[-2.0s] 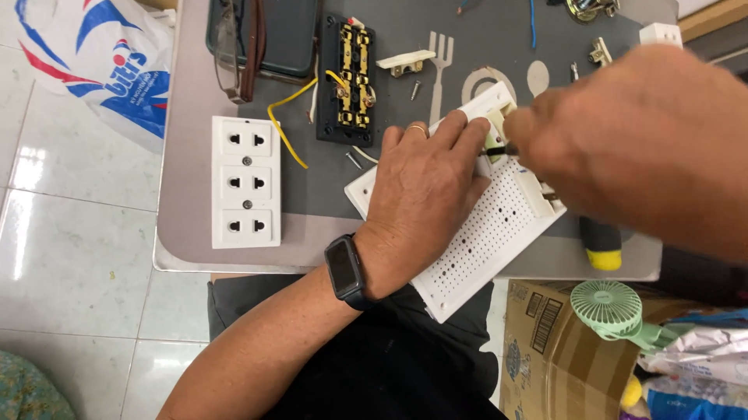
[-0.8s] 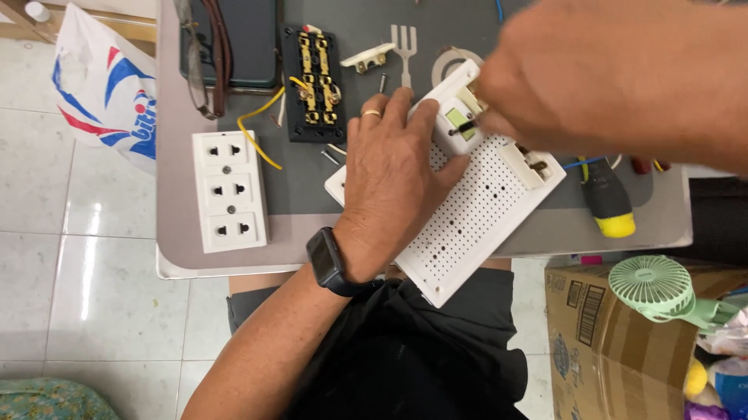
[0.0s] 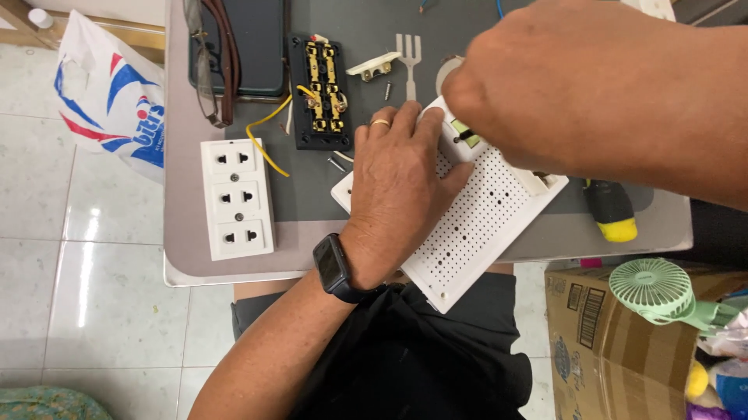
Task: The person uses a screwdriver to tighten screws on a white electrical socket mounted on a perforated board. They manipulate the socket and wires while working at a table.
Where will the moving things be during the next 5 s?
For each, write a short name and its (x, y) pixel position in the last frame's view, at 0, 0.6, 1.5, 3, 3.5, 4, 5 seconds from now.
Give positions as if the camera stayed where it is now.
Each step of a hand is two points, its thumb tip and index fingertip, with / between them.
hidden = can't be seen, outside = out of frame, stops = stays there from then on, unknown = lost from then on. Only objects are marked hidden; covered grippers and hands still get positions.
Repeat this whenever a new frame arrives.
small black screwdriver: (466, 134) (466, 138) (468, 137) (471, 131) (488, 124) (530, 94) (501, 114)
right hand: (535, 107)/(525, 115) (532, 103)/(538, 117) (490, 113)/(532, 109) (504, 114)/(515, 104) (507, 101)/(560, 98) (540, 94)/(543, 84) (519, 102)/(569, 91)

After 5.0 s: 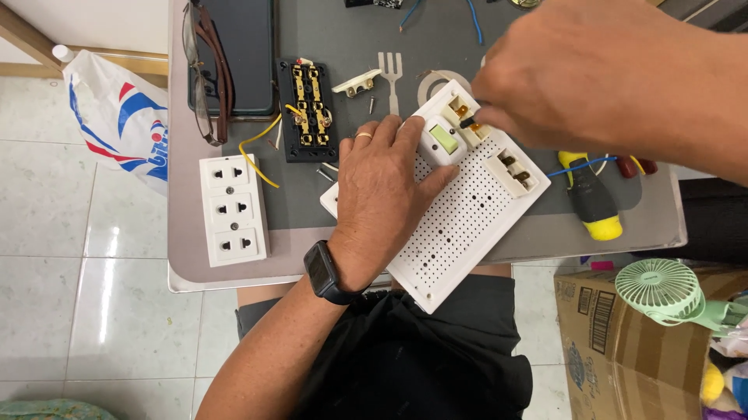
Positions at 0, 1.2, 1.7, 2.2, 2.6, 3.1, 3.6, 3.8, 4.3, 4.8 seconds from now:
small black screwdriver: (469, 121) (479, 111) (472, 115) (474, 114) (473, 117) (476, 111) (462, 123) (473, 116) stops
right hand: (483, 109)/(530, 97) (493, 119)/(494, 91) (489, 119)/(502, 86) (501, 108)/(518, 87) (501, 101)/(504, 85) (499, 108)/(523, 80) (483, 94)/(521, 88) (486, 128)/(509, 86) (495, 109)/(500, 90) (485, 118)/(524, 89)

